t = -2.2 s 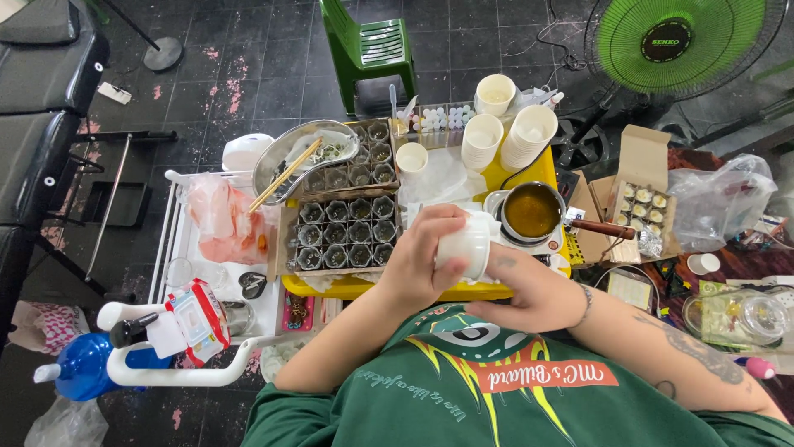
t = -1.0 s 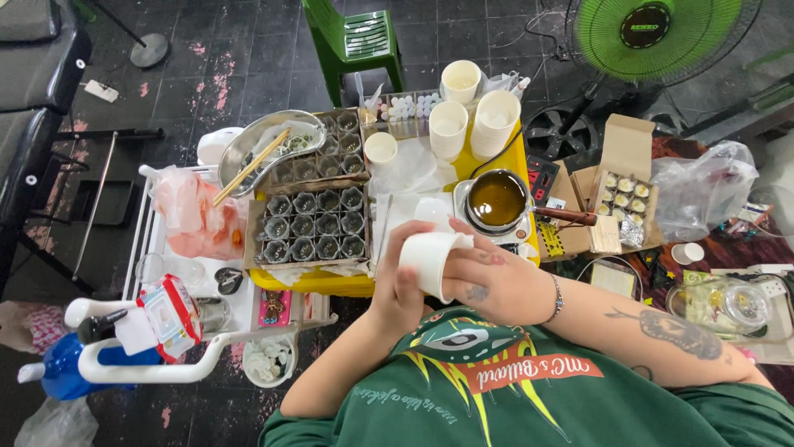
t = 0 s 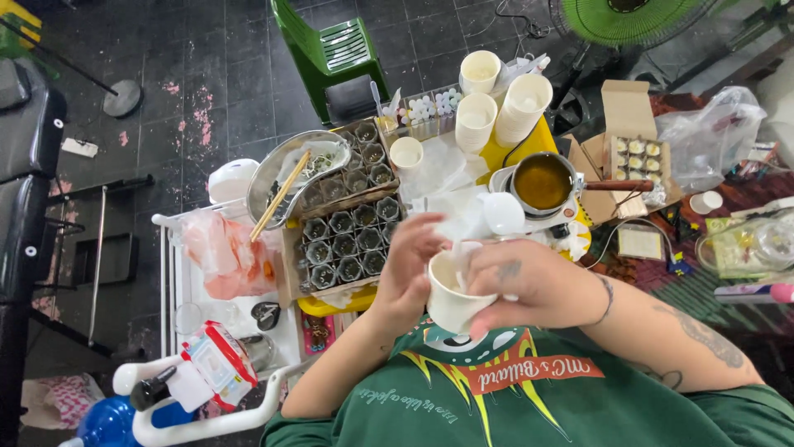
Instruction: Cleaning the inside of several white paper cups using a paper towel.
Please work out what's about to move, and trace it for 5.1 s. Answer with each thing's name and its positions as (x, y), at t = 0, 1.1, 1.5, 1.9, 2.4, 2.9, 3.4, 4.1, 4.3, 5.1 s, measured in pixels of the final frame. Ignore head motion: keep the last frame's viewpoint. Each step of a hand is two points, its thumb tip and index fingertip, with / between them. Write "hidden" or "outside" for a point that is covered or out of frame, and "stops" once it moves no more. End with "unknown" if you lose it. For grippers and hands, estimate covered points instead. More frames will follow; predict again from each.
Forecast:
white paper cup: (457, 296) (417, 301) (426, 297) (470, 301) (423, 131) (405, 149) stops
white paper cup: (476, 114) (476, 114) (476, 114) (476, 114) (476, 114) (476, 114) (476, 110) (477, 100) (456, 121) (480, 160)
white paper towel: (464, 258) (397, 260) (415, 253) (459, 255) (637, 199) (661, 190) (653, 204) (611, 225) (582, 220) hidden
left hand: (426, 278)/(433, 233) (409, 328)/(406, 324) (429, 322)/(426, 303) (469, 323)/(469, 317) (436, 154)/(430, 151) (427, 168)/(412, 160) (466, 135)/(485, 118) (482, 125)/(481, 121) (471, 144)/(465, 141) (480, 182)/(493, 163)
right hand: (480, 341)/(478, 305) (424, 252)/(399, 259) (437, 267)/(415, 259) (488, 290)/(462, 271) (667, 190)/(629, 188) (700, 171)/(668, 170) (694, 190)/(666, 186) (646, 212)/(622, 207) (612, 209)/(594, 202) (487, 242)/(480, 193)

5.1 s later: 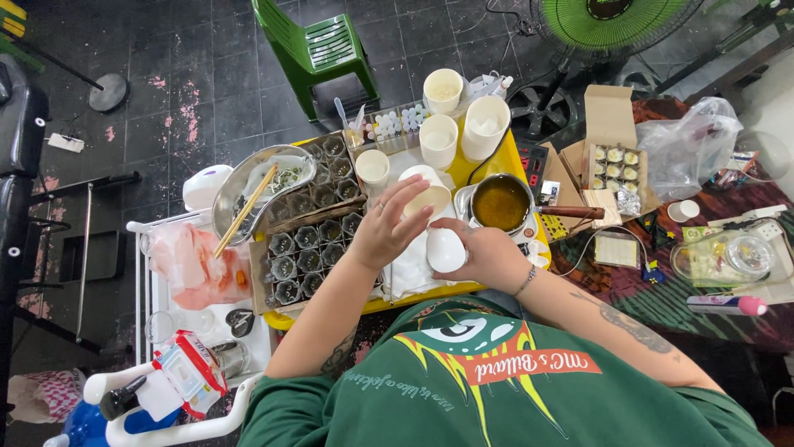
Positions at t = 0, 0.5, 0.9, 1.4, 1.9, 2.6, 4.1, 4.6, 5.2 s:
white paper cup: (426, 199) (424, 193) (406, 208) (405, 260) (388, 281) (348, 308) (302, 324) (319, 326) (392, 314)
white paper towel: hidden hidden (500, 252) (446, 241) (431, 265) (399, 284) (341, 304) (379, 293) (431, 280)
left hand: (430, 218)/(433, 206) (432, 221)/(425, 196) (426, 230)/(387, 178) (443, 298)/(396, 207) (425, 304)/(389, 251) (327, 270)/(361, 268) (284, 303)/(300, 293) (344, 342)/(324, 292) (376, 277)/(410, 275)
right hand: (435, 278)/(432, 227) (436, 273)/(438, 217) (508, 276)/(477, 224) (446, 273)/(425, 270) (416, 338)/(405, 296) (394, 323)/(366, 306) (329, 368)/(317, 329) (358, 332)/(344, 319) (447, 294)/(409, 304)

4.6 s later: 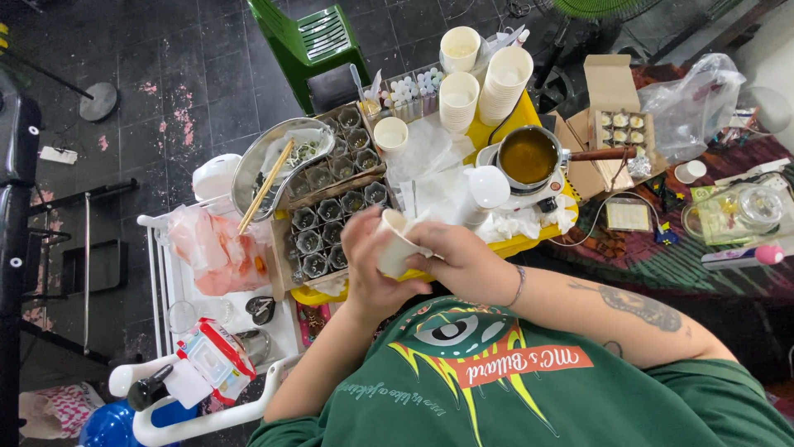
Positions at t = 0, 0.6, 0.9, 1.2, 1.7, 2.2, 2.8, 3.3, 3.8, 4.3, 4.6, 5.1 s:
white paper cup: (395, 245) (460, 231) (470, 192) (535, 200) (549, 181) (564, 162) (419, 112) (397, 125) (409, 117) stops
white paper cup: (459, 93) (459, 93) (459, 93) (459, 93) (459, 93) (459, 93) (459, 93) (459, 93) (459, 93) (475, 73) (472, 107) (476, 127)
white paper towel: (436, 225) (485, 207) (502, 160) (515, 165) (504, 163) (484, 172) (574, 171) (590, 203) (575, 210) (567, 215) (558, 203) hidden
left hand: (410, 271)/(383, 226) (434, 206)/(463, 206) (472, 218)/(445, 171) (514, 227)/(478, 181) (508, 202)/(500, 192) (551, 206)/(556, 216) (427, 147)/(424, 155) (398, 147)/(402, 145) (471, 107)/(482, 80) (481, 99)/(475, 97) (479, 127)/(479, 110) (471, 153)/(494, 125)
right hand: (416, 267)/(401, 255) (503, 220)/(467, 233) (509, 220)/(484, 207) (543, 214)/(539, 194) (524, 201)/(515, 189) (579, 183)/(492, 167) (616, 155)/(592, 137) (606, 179)/(600, 179) (599, 190)/(593, 189) (587, 197)/(582, 196) (557, 214)/(546, 183) (493, 212)/(489, 156)

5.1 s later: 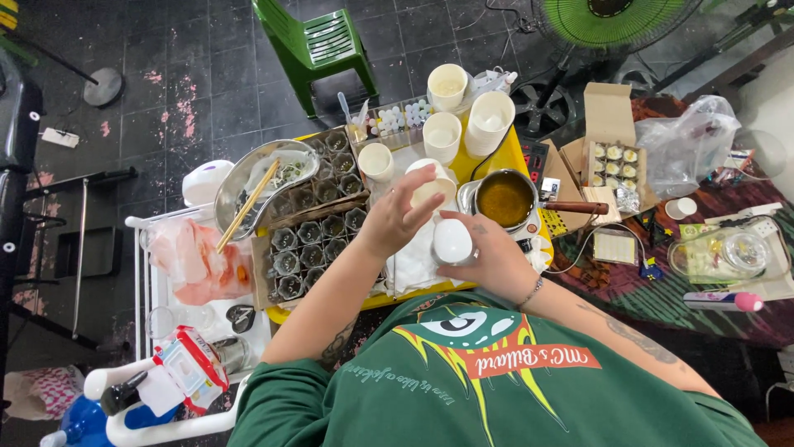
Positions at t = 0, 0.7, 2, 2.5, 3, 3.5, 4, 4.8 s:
white paper cup: (432, 187) (435, 196) (414, 251) (412, 255) (401, 253) (412, 270) (406, 256) (418, 247)
white paper towel: hidden hidden (465, 226) (459, 236) (444, 242) (453, 243) (447, 237) hidden
left hand: (430, 207)/(443, 193) (434, 208)/(449, 205) (444, 276)/(416, 230) (428, 287)/(414, 221) (406, 260)/(412, 216) (421, 270)/(430, 234) (410, 269)/(416, 222) (449, 282)/(410, 225)
right hand: (441, 273)/(443, 217) (437, 267)/(447, 220) (448, 309)/(429, 270) (454, 325)/(436, 271) (462, 336)/(416, 265) (428, 324)/(414, 265) (443, 326)/(419, 268) (450, 313)/(421, 264)

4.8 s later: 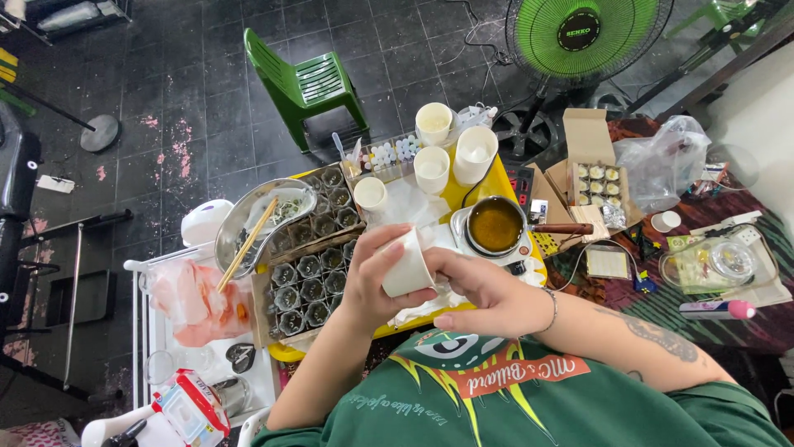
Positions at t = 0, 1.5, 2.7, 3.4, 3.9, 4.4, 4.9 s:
white paper cup: (406, 263) (452, 280) (364, 187) stops
white paper cup: (431, 165) (431, 165) (435, 156) (418, 164) (410, 215) (428, 211) (435, 213)
white paper towel: hidden (447, 241) (560, 280) (555, 276) (483, 272) hidden hidden
left hand: (438, 296)/(398, 244) (450, 319)/(464, 313) (423, 177)/(438, 159) (442, 184)/(431, 183) (398, 225)/(408, 191) (423, 226)/(442, 200) (424, 224)/(440, 196)
right hand: (440, 325)/(410, 279) (474, 261)/(427, 252) (564, 275)/(546, 269) (560, 271)/(540, 262) (476, 285)/(474, 244) (430, 289)/(432, 242) (429, 287)/(439, 239)

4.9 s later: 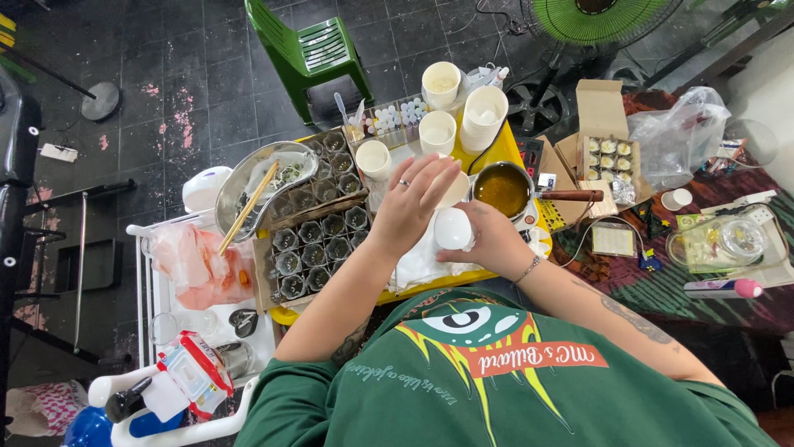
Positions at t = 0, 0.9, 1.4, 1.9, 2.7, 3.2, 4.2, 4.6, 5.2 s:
white paper cup: (449, 184) (443, 225) (444, 238) (462, 246) (446, 261) (429, 241) (422, 244) (439, 239) (453, 273)
white paper towel: hidden (468, 221) (464, 219) (461, 245) (458, 256) hidden hidden hidden hidden
left hand: (437, 195)/(456, 165) (455, 252)/(446, 205) (458, 261)/(443, 212) (462, 272)/(447, 227) (451, 295)/(453, 232) (449, 265)/(423, 223) (424, 275)/(404, 213) (472, 299)/(419, 211) (441, 255)/(461, 250)
right hand: (440, 261)/(451, 212) (469, 270)/(446, 245) (465, 259)/(472, 240) (464, 295)/(472, 263) (469, 301)/(455, 279) (458, 320)/(432, 266) (442, 305)/(436, 272) (463, 270)/(458, 261) (483, 298)/(476, 294)

